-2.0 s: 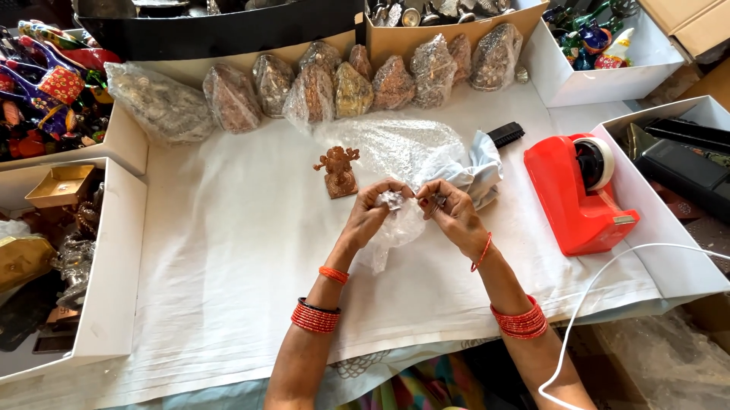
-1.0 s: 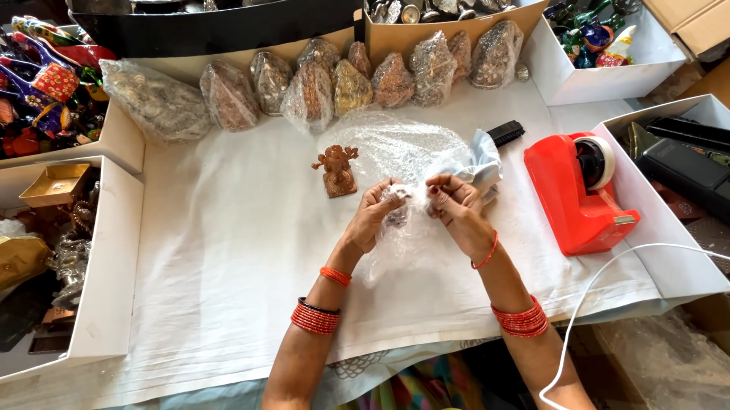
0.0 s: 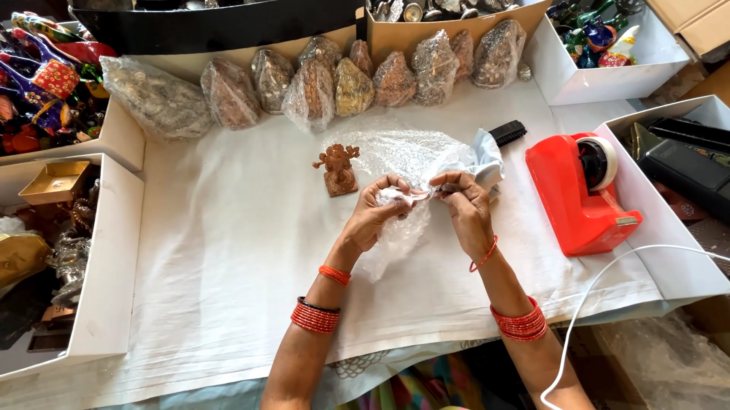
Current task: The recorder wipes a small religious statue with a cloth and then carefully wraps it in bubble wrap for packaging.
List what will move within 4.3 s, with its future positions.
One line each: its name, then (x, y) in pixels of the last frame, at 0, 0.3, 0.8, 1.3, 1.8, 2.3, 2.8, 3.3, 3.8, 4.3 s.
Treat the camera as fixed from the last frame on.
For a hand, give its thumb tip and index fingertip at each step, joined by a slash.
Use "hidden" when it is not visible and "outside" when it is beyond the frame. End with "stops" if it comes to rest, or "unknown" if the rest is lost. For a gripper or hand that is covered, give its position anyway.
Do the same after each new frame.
left hand: (410, 201)/(404, 190) (409, 200)/(404, 188) (397, 190)/(389, 173) (404, 194)/(396, 182) (403, 194)/(391, 178) (409, 198)/(404, 182) (411, 204)/(406, 186) (402, 192)/(402, 182) (397, 178)/(397, 187) (394, 179)/(405, 193)
right hand: (449, 194)/(437, 180) (427, 200)/(418, 183) (413, 204)/(413, 196) (427, 197)/(420, 201) (417, 203)/(416, 195) (429, 197)/(424, 195) (439, 190)/(427, 189) (422, 195)/(419, 196) (435, 185)/(426, 183) (435, 186)/(431, 189)

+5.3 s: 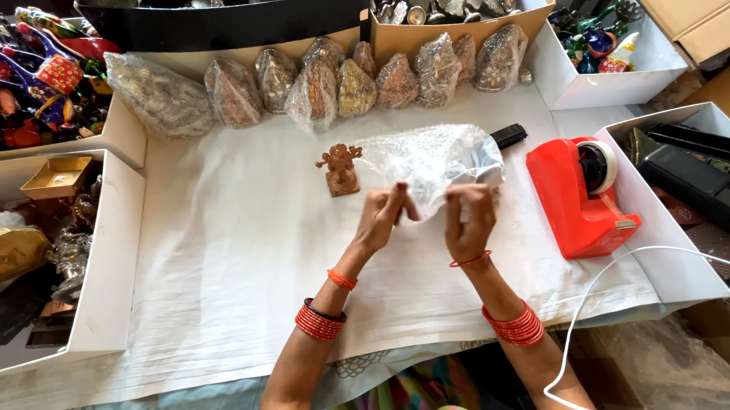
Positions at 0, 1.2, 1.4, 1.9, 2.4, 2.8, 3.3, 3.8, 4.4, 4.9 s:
clear bubble wrap sheet: (424, 165) (345, 161) (344, 157) (351, 164) (344, 154) (352, 162) (347, 159) (346, 158) (353, 161) (358, 161)
left hand: (400, 186)/(406, 207) (400, 181)/(399, 189) (406, 192)/(404, 183) (411, 198)/(409, 187) (413, 200)/(415, 185) (413, 199)/(415, 191) (414, 198)/(414, 190) (416, 203)/(395, 161) (417, 204)/(413, 190) (417, 203)/(418, 200)
right hand: (456, 190)/(457, 190) (411, 205)/(419, 200) (416, 202)/(422, 198) (425, 198)/(427, 193) (426, 198)/(425, 189) (426, 197)/(424, 189) (425, 196)/(422, 184) (424, 198)/(423, 191) stops

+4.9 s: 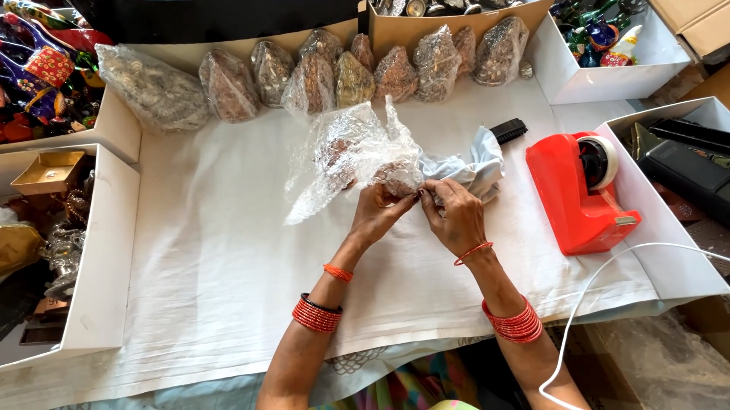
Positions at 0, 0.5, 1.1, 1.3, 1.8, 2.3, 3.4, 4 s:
clear bubble wrap sheet: (356, 154) (348, 155) (351, 151) (354, 148) (345, 142) (343, 120) (358, 149) (356, 151)
left hand: (417, 197)/(417, 193) (417, 198)/(415, 189) (416, 200)/(415, 193) (418, 203)/(416, 189) (404, 183)/(414, 191) (408, 187)/(416, 186) (413, 193)/(418, 190) (416, 194)/(420, 189)

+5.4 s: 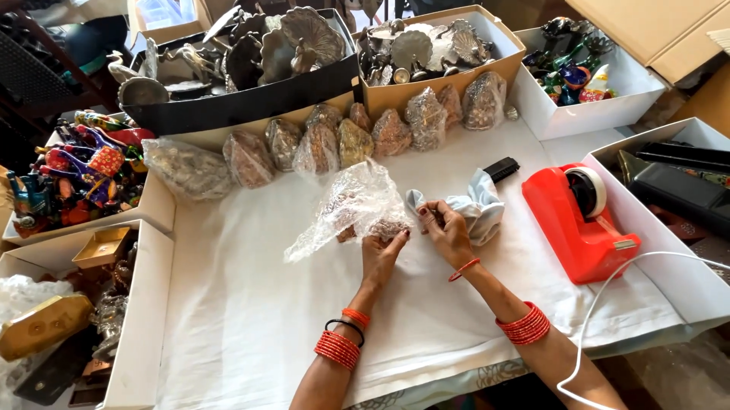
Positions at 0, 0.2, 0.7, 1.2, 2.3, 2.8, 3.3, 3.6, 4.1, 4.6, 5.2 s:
clear bubble wrap sheet: (356, 207) (356, 207) (361, 209) (362, 208) (370, 203) (400, 168) (381, 146) (376, 170) (376, 208) stops
left hand: (405, 232)/(406, 231) (406, 230)/(406, 229) (407, 231)/(408, 227) (397, 226)/(402, 225) (460, 291)/(448, 289) (506, 304)/(526, 296) (484, 251)/(532, 272) (405, 228)/(433, 223) (369, 256)/(388, 256) (372, 265)/(381, 267) (373, 268)/(382, 270)
right hand: (420, 213)/(418, 211) (410, 223)/(414, 216) (425, 211)/(421, 213) (424, 214)/(418, 214) (440, 195)/(437, 200) (478, 150)/(473, 159) (464, 142)/(462, 151) (465, 180)/(461, 183) (464, 301)/(461, 281) (530, 350)/(526, 337) (535, 358)/(534, 353)

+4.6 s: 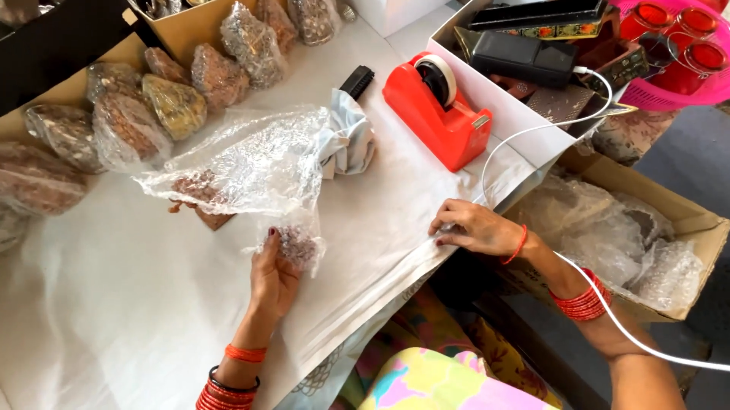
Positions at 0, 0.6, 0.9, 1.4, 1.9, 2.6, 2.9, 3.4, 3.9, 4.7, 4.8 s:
clear bubble wrap sheet: (251, 173) (253, 175) (248, 176) (252, 178) (253, 166) (241, 173) (232, 157) (257, 181) (226, 201) (223, 201) (221, 190)
left hand: (272, 234)/(283, 231) (275, 237)/(285, 233) (275, 237)/(284, 230) (276, 235)/(286, 231) (285, 232)/(295, 227) (285, 233)/(300, 224) (286, 234)/(302, 226) (282, 232)/(294, 224) (274, 240)/(266, 257) (193, 247)/(157, 207) (207, 227)/(158, 198)
right hand: (439, 243)/(433, 234) (444, 248)/(443, 244) (498, 294)/(496, 293) (481, 195)/(476, 185) (498, 269)/(500, 266) (489, 212)/(485, 192) (500, 262)/(501, 263) (478, 198)/(466, 202) (263, 177)/(236, 170) (220, 197)/(198, 167) (214, 196)/(199, 183)

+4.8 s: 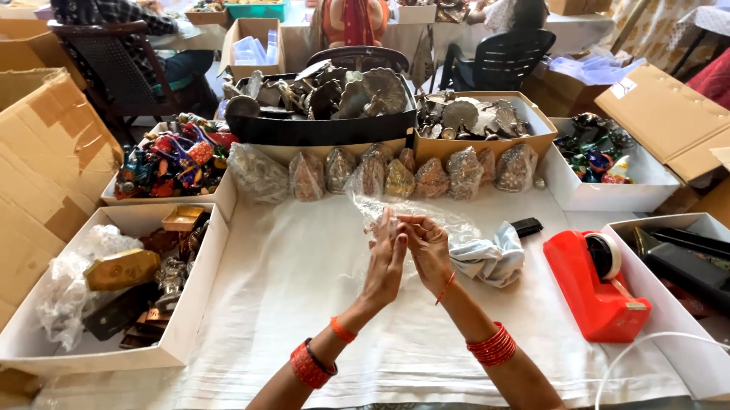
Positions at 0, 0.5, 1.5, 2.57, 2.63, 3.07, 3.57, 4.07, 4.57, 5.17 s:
clear bubble wrap sheet: (408, 228) (402, 227) (400, 221) (391, 240) (393, 237) (403, 240) (415, 230) (411, 241) (372, 213) (338, 226)
left hand: (399, 235)/(386, 207) (388, 232)/(392, 220) (380, 252)/(387, 252) (232, 376)/(249, 351) (201, 385)/(219, 361) (71, 400)/(106, 373) unknown
right hand: (403, 228)/(400, 217) (400, 232)/(407, 219) (394, 260)/(384, 240) (444, 230)/(447, 211) (456, 227)/(464, 210) (489, 233)/(486, 224) (471, 236)/(470, 234) (469, 237)/(471, 236) (429, 248)/(426, 245) (455, 230)/(453, 229)

